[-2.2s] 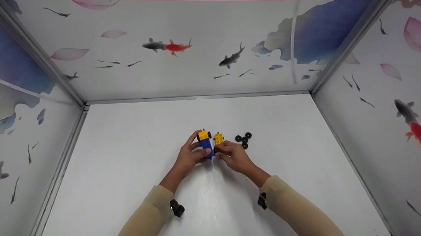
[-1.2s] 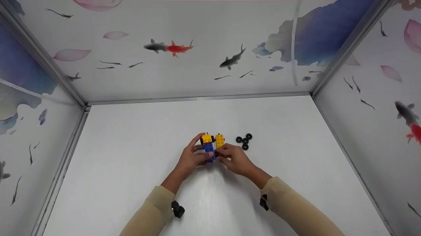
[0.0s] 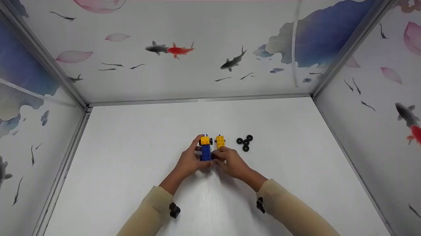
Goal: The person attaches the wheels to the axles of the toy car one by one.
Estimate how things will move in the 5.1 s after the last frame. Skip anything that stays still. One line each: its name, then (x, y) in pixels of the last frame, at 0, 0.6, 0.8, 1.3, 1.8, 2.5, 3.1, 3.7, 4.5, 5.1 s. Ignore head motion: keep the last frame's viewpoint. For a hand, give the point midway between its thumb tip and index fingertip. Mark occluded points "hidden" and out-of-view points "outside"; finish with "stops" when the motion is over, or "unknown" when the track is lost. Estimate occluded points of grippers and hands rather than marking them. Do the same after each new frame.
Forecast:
blue toy car with yellow front: (206, 149) (201, 149) (199, 148) (191, 147) stops
black toy wheel: (213, 156) (209, 157) (206, 156) (197, 155) stops
left hand: (211, 148) (207, 149) (205, 148) (196, 148) (195, 148) (205, 144) (222, 144) (232, 146) stops
right hand: (215, 158) (213, 158) (214, 158) (218, 157) (225, 157) (235, 156) (242, 153) (246, 151) stops

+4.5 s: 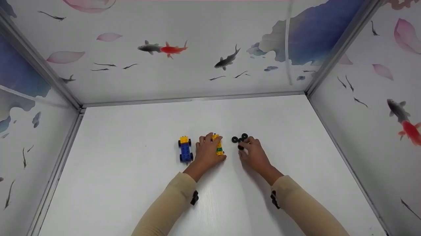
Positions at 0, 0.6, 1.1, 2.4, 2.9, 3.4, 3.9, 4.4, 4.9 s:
black toy wheel: (241, 147) (242, 148) (242, 148) (238, 145) (230, 142) (224, 138) (220, 138) stops
right hand: (241, 148) (242, 149) (243, 150) (237, 146) (231, 143) (224, 140) stops

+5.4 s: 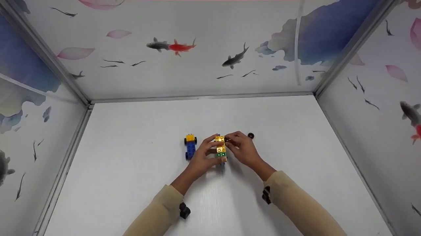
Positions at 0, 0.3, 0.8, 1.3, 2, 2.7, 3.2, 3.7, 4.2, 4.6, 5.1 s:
black toy wheel: (251, 136) (251, 136) (251, 135) (251, 135) (255, 141) (251, 142) (239, 142) (229, 149) (225, 151) stops
right hand: (227, 142) (227, 141) (242, 140) (256, 141) (257, 144) (251, 144) (240, 145) (230, 150) (228, 152) stops

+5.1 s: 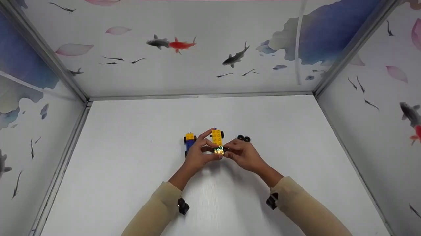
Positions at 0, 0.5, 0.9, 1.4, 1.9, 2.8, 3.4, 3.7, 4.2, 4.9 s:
black toy wheel: (222, 134) (223, 134) (223, 134) hidden hidden hidden (223, 158) (217, 160) (211, 160) (209, 159)
black toy wheel: (226, 149) (226, 149) (225, 150) (226, 154) (225, 156) (215, 152) (213, 148) (212, 146) (210, 142) (208, 141)
left hand: (223, 152) (224, 151) (222, 149) (223, 146) (222, 147) (215, 140) (215, 137) (216, 137) (219, 140) (219, 141)
right hand: (226, 152) (226, 152) (225, 147) (223, 134) (222, 135) (229, 139) (227, 154) (224, 160) (221, 164) (218, 162)

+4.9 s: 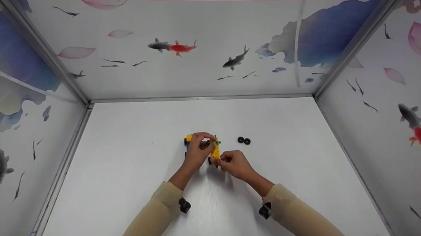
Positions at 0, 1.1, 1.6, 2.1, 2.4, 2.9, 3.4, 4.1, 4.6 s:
black toy wheel: (247, 141) (247, 141) (247, 141) (247, 141) (247, 141) (248, 142) (250, 146) (236, 141) (227, 139)
right hand: (219, 163) (220, 159) (220, 161) (242, 148) (251, 143) (250, 145) (251, 147) (236, 141) (228, 141)

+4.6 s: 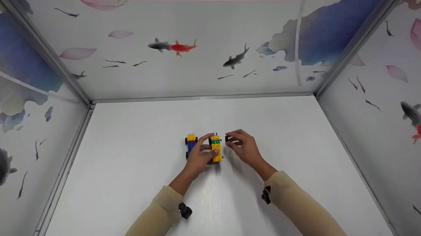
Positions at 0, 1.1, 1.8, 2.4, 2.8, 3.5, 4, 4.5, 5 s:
right hand: (228, 140) (227, 139) (227, 140) (226, 142) (226, 142) (242, 145) (248, 148) (247, 147) (238, 147)

